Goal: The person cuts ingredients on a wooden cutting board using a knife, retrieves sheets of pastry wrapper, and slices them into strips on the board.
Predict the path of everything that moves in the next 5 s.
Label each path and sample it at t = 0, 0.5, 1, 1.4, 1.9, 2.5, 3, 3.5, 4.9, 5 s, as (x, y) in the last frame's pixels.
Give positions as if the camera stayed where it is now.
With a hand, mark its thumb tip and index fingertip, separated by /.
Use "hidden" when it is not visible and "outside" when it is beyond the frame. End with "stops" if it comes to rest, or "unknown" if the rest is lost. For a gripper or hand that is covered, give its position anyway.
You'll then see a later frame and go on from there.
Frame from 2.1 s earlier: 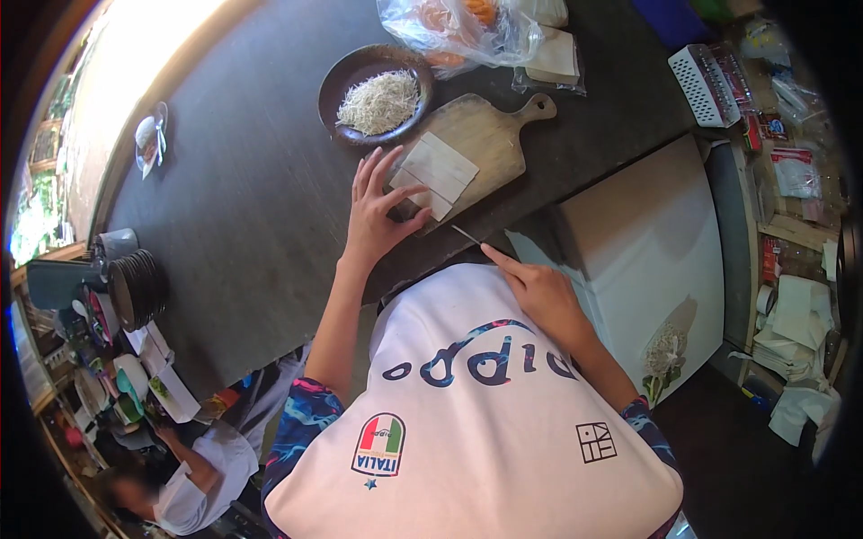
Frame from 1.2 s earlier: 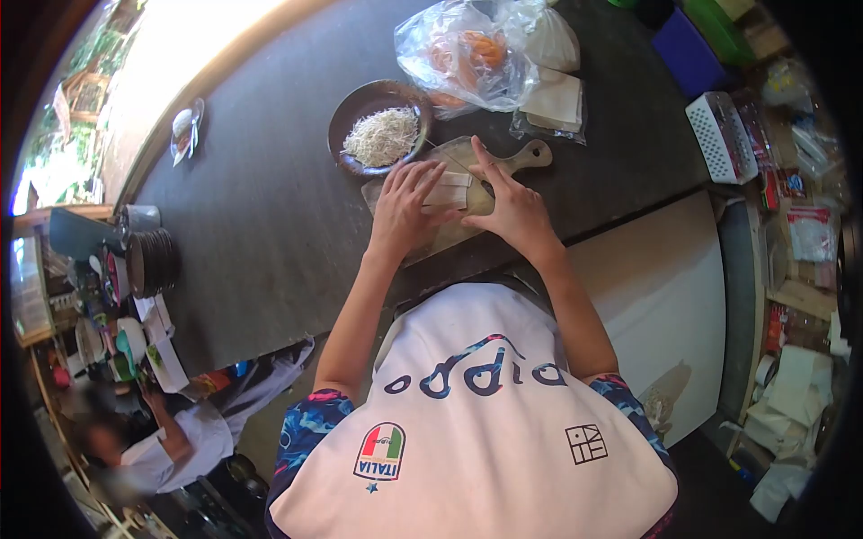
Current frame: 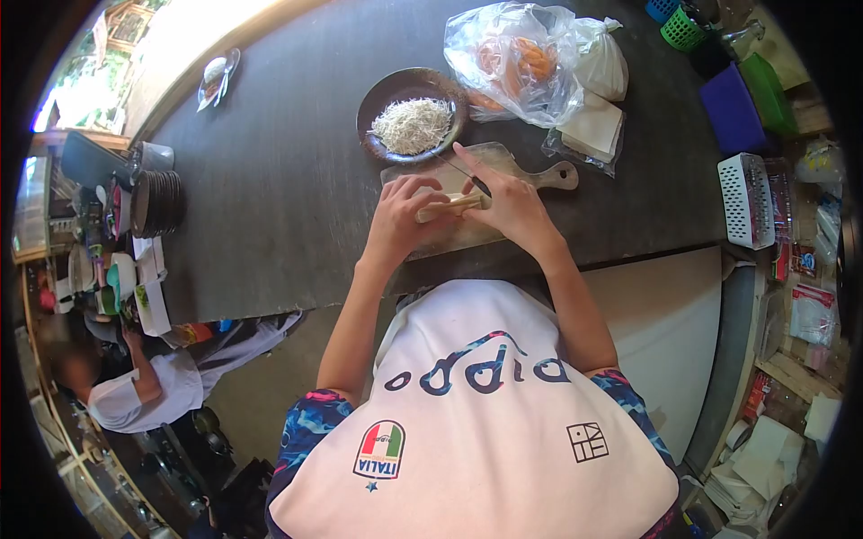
small kitchen knife: (472, 179) (472, 180) (465, 178) (466, 179) (467, 181) (462, 182) (519, 177) (482, 199) (460, 234) (461, 235)
stack of pastry wrapper strips: (450, 203) (450, 203) (452, 206) (453, 207) (449, 205) (440, 207) (448, 193) (446, 171) stops
thin pastry wrapper strip: hidden hidden hidden hidden hidden hidden (493, 167) (456, 208) (422, 227) (422, 227)
left hand: (448, 220)/(445, 200) (446, 220)/(443, 193) (448, 219)/(440, 201) (447, 219)/(442, 199) (446, 221)/(446, 205) (445, 221)/(443, 186) (444, 207)/(443, 188) (428, 178)/(427, 157) (430, 239)/(436, 219) (429, 239)/(436, 218)
right hand: (465, 215)/(453, 143) (466, 219)/(459, 141) (460, 219)/(452, 139) (464, 220)/(450, 143) (459, 217)/(451, 144) (455, 200)/(445, 143) (507, 180)/(517, 121) (469, 215)/(462, 147) (483, 266)/(464, 234) (483, 267)/(464, 235)

